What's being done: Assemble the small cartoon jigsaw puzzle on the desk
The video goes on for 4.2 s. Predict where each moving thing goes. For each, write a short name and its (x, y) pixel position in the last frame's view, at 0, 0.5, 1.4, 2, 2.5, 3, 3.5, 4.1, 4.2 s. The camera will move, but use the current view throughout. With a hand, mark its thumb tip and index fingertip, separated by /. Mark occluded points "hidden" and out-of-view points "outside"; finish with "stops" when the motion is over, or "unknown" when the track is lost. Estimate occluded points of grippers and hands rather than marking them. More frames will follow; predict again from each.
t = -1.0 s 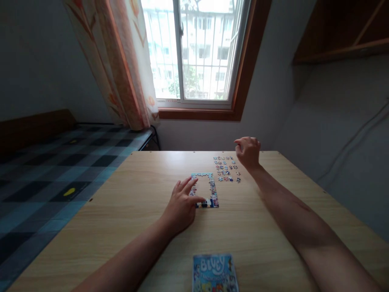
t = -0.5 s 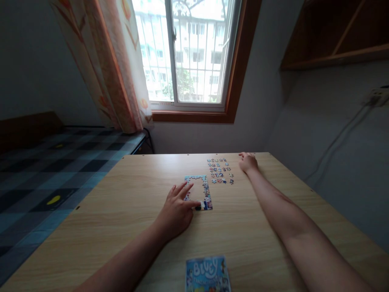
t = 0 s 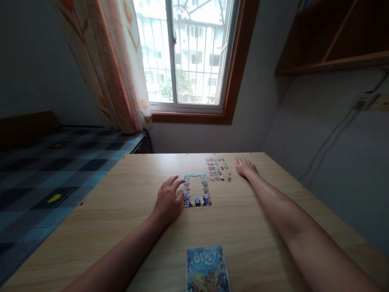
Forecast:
dark blue jigsaw piece: (222, 179) (222, 179) (223, 180) (224, 180) (210, 187) (193, 188) (191, 189) stops
left hand: (181, 191)/(185, 182) (183, 192)/(182, 182) (181, 189)/(183, 178) (182, 190)/(184, 179) (188, 191)/(191, 184) (192, 193)/(192, 188) (188, 189)/(190, 187) (186, 189)/(187, 190) (187, 190)/(188, 191)
right hand: (237, 161)/(237, 157) (239, 166)/(240, 162) (224, 179)/(221, 178) (226, 183)/(224, 182) (211, 189)/(213, 186) (194, 186)/(197, 188) (193, 190)/(197, 192) (195, 191)/(193, 186) (194, 194)/(193, 194)

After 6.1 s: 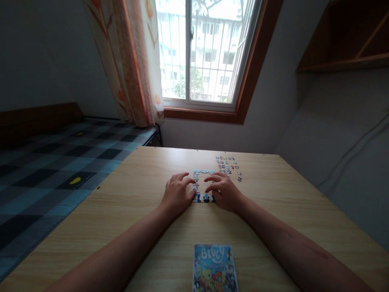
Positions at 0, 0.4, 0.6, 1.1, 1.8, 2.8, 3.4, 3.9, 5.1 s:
left hand: (193, 190)/(195, 184) (197, 189)/(195, 181) (197, 192)/(194, 179) (197, 195)/(193, 179) (197, 199)/(195, 181) (194, 190)/(191, 178) stops
right hand: (214, 190)/(205, 195) (213, 192)/(203, 197) (213, 193)/(203, 197) (228, 169)/(221, 164) (242, 167)/(234, 165) (239, 171)/(232, 170) (233, 174)/(232, 174) (236, 177)/(235, 176) (235, 180)/(234, 178)

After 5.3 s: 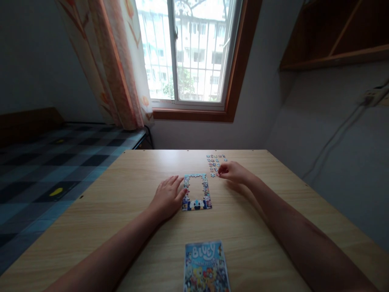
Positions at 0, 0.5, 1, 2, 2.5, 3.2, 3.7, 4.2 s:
small blue patterned jigsaw piece: (219, 174) (199, 189) (195, 192) (191, 188) (191, 199) stops
left hand: (184, 188)/(184, 179) (192, 192)/(195, 187) (193, 194)/(193, 192) (190, 189)/(187, 187) (185, 191)/(185, 180) (185, 192)/(185, 182) (190, 195)/(186, 180) (189, 195)/(185, 180)
right hand: (220, 176)/(218, 176) (200, 191)/(193, 176) (195, 192)/(190, 176) (193, 189)/(190, 188) (193, 199)/(190, 202) (195, 201)/(189, 207) (210, 177)/(201, 177) (205, 181)/(199, 185)

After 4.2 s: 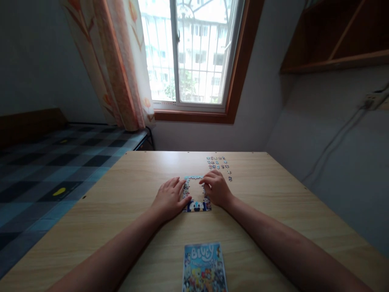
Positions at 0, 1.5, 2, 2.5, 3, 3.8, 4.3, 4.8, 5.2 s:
light blue jigsaw piece: hidden (216, 171) (224, 179) (219, 192) (221, 195) (204, 201) (196, 198) (195, 201) (194, 201)
right hand: (205, 183)/(199, 186) (219, 173)/(214, 172) (227, 175)/(224, 180) (227, 195)/(222, 201) (227, 195)/(218, 197) (205, 205)/(206, 201) (198, 200)/(198, 200) (197, 202)/(198, 203) (194, 202)/(192, 204)

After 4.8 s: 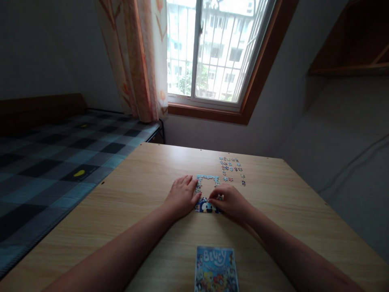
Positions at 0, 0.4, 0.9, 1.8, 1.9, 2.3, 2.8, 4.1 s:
right hand: (210, 201)/(210, 202) (207, 200)/(204, 202) (208, 201)/(205, 204) (215, 199)/(213, 202) (215, 199)/(212, 203) (218, 190)/(214, 191) (251, 171)/(249, 163) (248, 162)/(249, 159)

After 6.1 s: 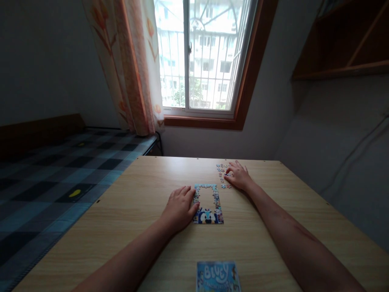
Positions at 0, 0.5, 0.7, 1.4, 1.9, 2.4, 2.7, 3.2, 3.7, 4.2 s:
small multicolored jigsaw piece: (226, 174) (227, 169) (223, 168) (217, 191) (215, 207) stops
left hand: (197, 203)/(196, 191) (197, 204)/(196, 191) (198, 203)/(196, 191) (197, 197)/(202, 191) (216, 213)/(214, 210) (214, 213)/(214, 210) (211, 213)/(213, 210) (207, 208)/(210, 199) (202, 207)/(202, 189) (203, 207)/(202, 190)
right hand: (225, 177)/(227, 175) (226, 169)/(227, 170) (223, 167)/(224, 169) (221, 194)/(215, 194) (216, 210)/(218, 208) (216, 214)/(218, 212) (215, 216)/(216, 214) (217, 211)/(214, 212) (215, 212)/(213, 214) (216, 212)/(213, 216)

